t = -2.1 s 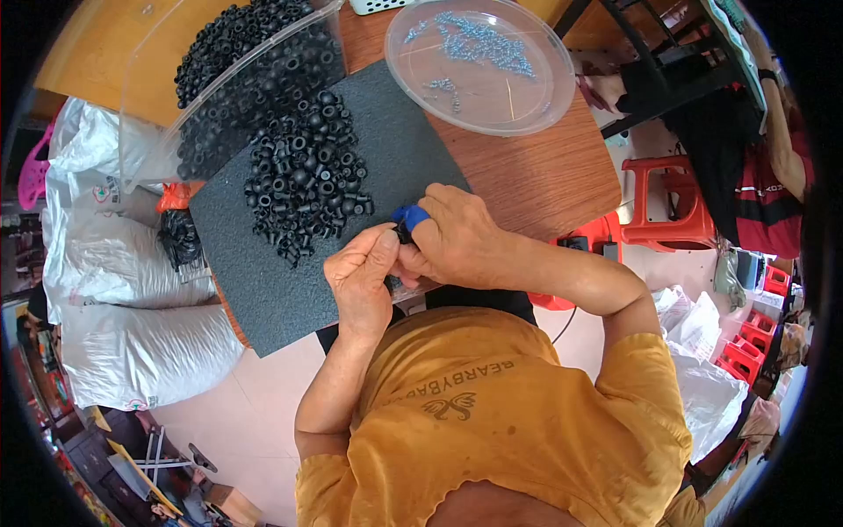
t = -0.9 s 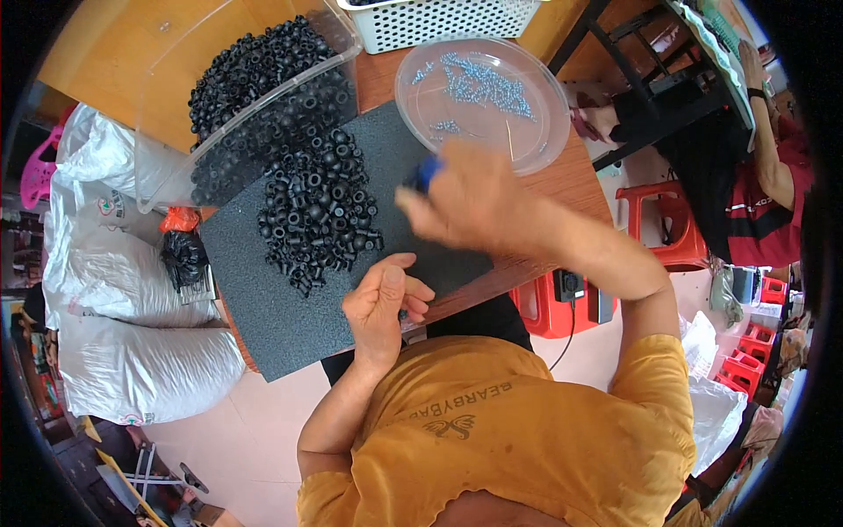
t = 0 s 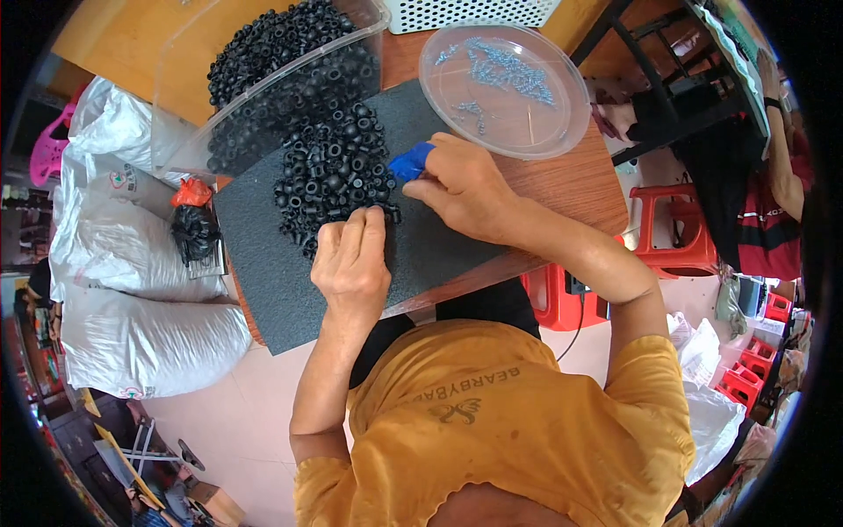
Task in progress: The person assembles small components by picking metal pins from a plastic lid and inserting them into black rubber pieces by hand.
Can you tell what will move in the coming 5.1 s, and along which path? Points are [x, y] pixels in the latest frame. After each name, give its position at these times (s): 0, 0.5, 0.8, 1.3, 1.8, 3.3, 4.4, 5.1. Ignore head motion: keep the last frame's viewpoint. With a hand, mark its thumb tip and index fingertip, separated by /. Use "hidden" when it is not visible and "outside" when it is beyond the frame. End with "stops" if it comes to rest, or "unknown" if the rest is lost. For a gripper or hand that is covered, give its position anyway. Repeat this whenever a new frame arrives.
black rubber socket piece: hidden hidden hidden hidden [413, 235] [414, 279] [394, 268] [392, 265]
left hand: [368, 233]/[376, 211] [378, 229]/[384, 210] [381, 231]/[389, 214] [409, 251]/[419, 231] [409, 237]/[403, 220] [430, 286]/[418, 266] [398, 274]/[389, 255] [398, 272]/[391, 254]
right hand: [411, 191]/[426, 180] [493, 124]/[508, 120] [476, 119]/[487, 114] [450, 116]/[456, 111] [448, 203]/[455, 184] [427, 274]/[428, 259] [440, 220]/[432, 203] [443, 223]/[439, 202]

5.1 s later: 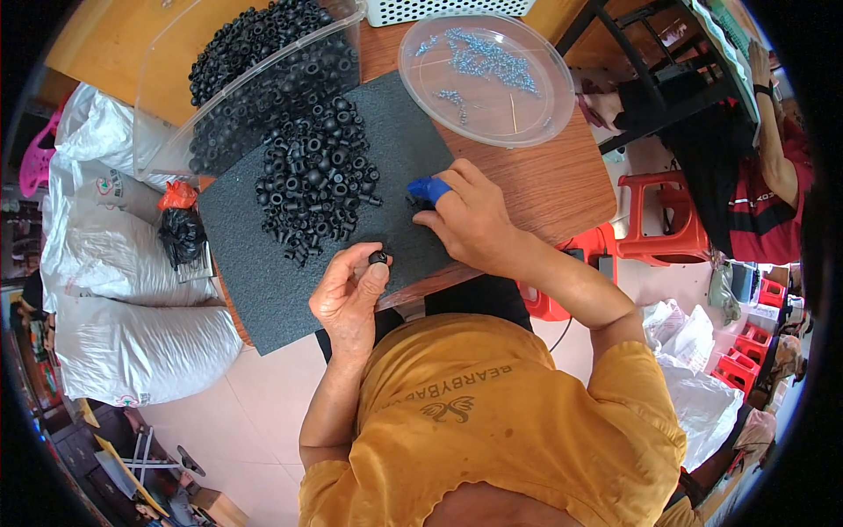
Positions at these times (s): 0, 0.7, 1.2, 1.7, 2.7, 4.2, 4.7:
black rubber socket piece: [378, 258] [400, 246] [405, 242] [405, 244] [405, 248] [402, 245] [401, 242]
small black rubber plug: [416, 203] [414, 234] hidden hidden [416, 246] hidden hidden
left hand: [384, 265]/[376, 247] [402, 252]/[396, 232] [408, 250]/[401, 230] [408, 250]/[402, 232] [410, 254]/[401, 235] [405, 250]/[404, 235] [402, 246]/[398, 232]
right hand: [428, 214]/[424, 193] [425, 231]/[421, 215] [422, 239]/[421, 227] [425, 242]/[424, 230] [430, 242]/[424, 230] [421, 244]/[420, 232] [420, 243]/[421, 231]

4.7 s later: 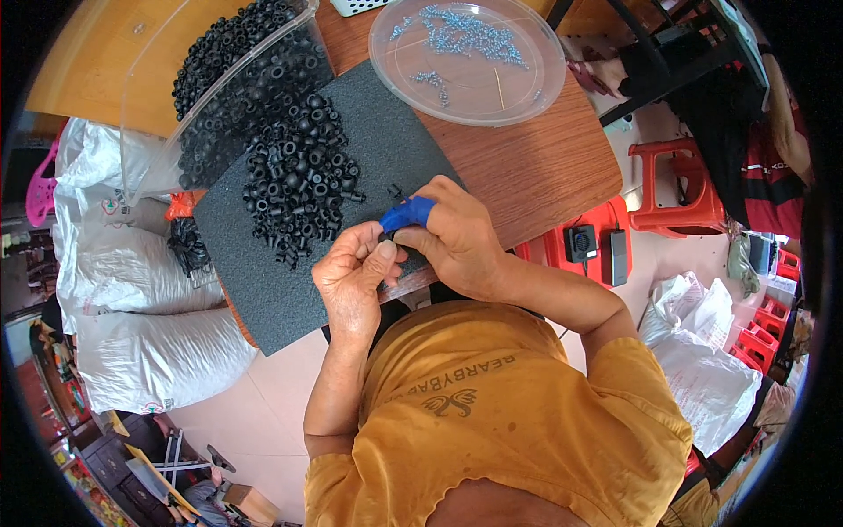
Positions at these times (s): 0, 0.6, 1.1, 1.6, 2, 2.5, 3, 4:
left hand: [388, 240]/[385, 226] [390, 239]/[389, 224] [391, 243]/[394, 234] [376, 224]/[380, 219] [382, 225]/[386, 224] [375, 229]/[391, 231] [386, 233]/[394, 234] [379, 240]/[399, 249]
right hand: [404, 236]/[403, 225] [406, 234]/[415, 225] [406, 241]/[407, 227] [395, 251]/[403, 214] [396, 251]/[418, 241] [418, 255]/[426, 245] [418, 257]/[423, 243] [408, 256]/[420, 245]

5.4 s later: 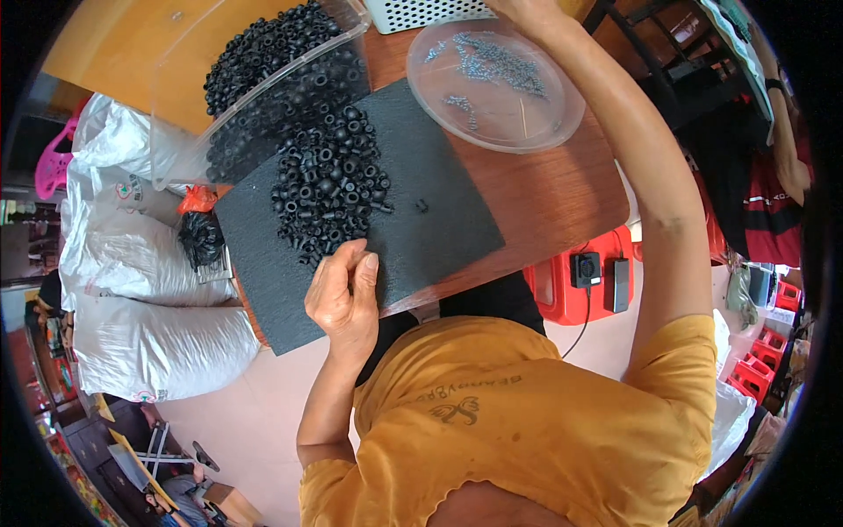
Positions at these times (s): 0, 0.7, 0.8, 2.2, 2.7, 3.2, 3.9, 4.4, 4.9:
left hand: [369, 255]/[361, 243] [384, 201]/[384, 187] [386, 198]/[386, 188] [414, 261]/[414, 249] [416, 258]/[417, 249] [417, 261]/[418, 249] [408, 256]/[412, 238] stops
right hand: outside [425, 155]/[439, 147] [429, 157]/[444, 149] [456, 43]/[458, 37] [454, 42]/[458, 35] outside [475, 121]/[490, 114] [497, 99]/[496, 98] [476, 94]/[477, 91]

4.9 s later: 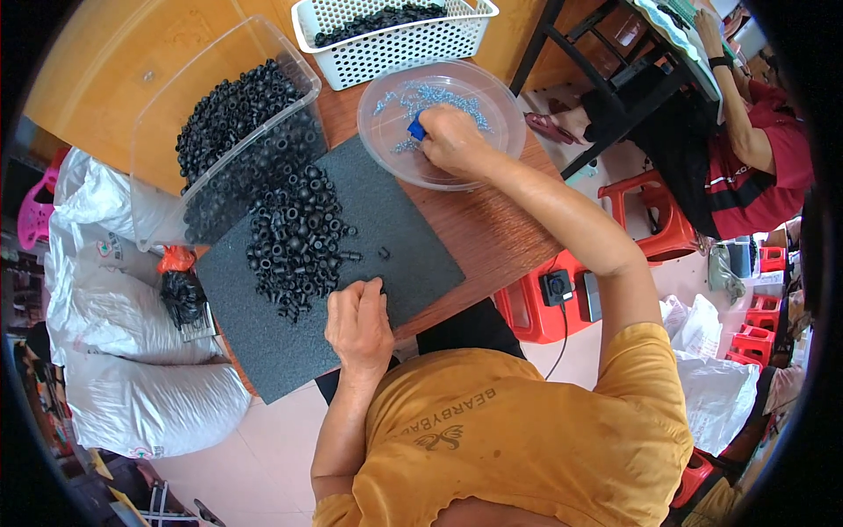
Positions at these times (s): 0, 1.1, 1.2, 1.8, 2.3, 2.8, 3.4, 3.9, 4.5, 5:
black rubber socket piece: hidden hidden hidden hidden [372, 291] [373, 295] [376, 296] [376, 306] [387, 317] [386, 318]
left hand: [378, 297]/[378, 281] [377, 299]/[377, 282] [377, 298]/[377, 282] [379, 296]/[378, 279] [374, 301]/[366, 282] [375, 299]/[363, 283] [375, 303]/[358, 274] [376, 312]/[363, 277] [396, 320]/[379, 303] [393, 324]/[381, 310]
right hand: [429, 138]/[430, 135] [447, 146]/[447, 143] [447, 145]/[452, 142] [443, 143]/[455, 140] [432, 150]/[441, 143] [384, 278]/[380, 262] [388, 289]/[381, 280] [388, 296]/[383, 281] [395, 311]/[390, 291] [399, 303]/[400, 295]

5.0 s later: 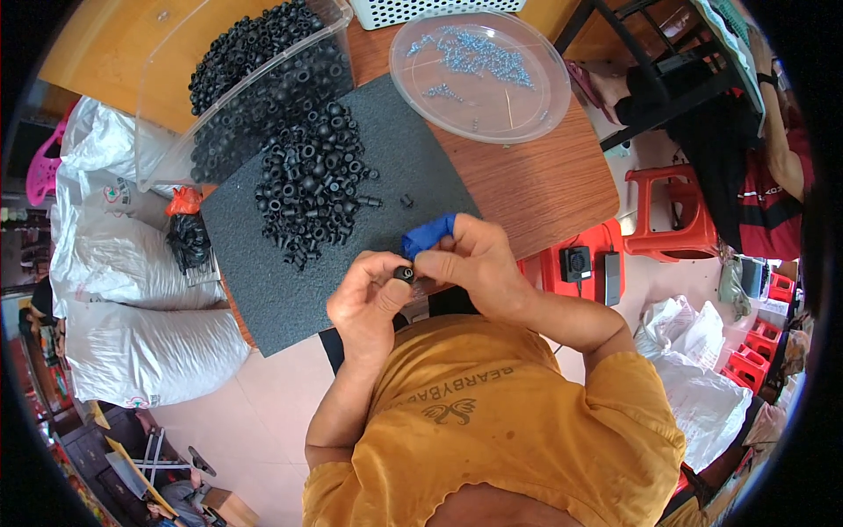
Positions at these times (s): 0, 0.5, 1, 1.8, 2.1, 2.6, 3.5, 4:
black rubber socket piece: [403, 274] [383, 261] [377, 242] [392, 254] [398, 254] [401, 259] [405, 262] [410, 263]
small black rubber plug: [407, 200] hidden hidden [407, 247] [408, 250] [408, 256] hidden hidden
left hand: [411, 281]/[399, 264] [372, 263]/[383, 250] [377, 252]/[375, 234] [387, 259]/[392, 244] [390, 259]/[397, 243] [393, 262]/[402, 246] [400, 262]/[406, 251] [401, 262]/[411, 253]
right hand: [420, 259]/[422, 251] [406, 207]/[413, 201] [394, 267]/[398, 252] [421, 254]/[418, 234] [421, 252]/[418, 235] [422, 255]/[423, 240] [423, 255]/[424, 243] [426, 260]/[430, 245]

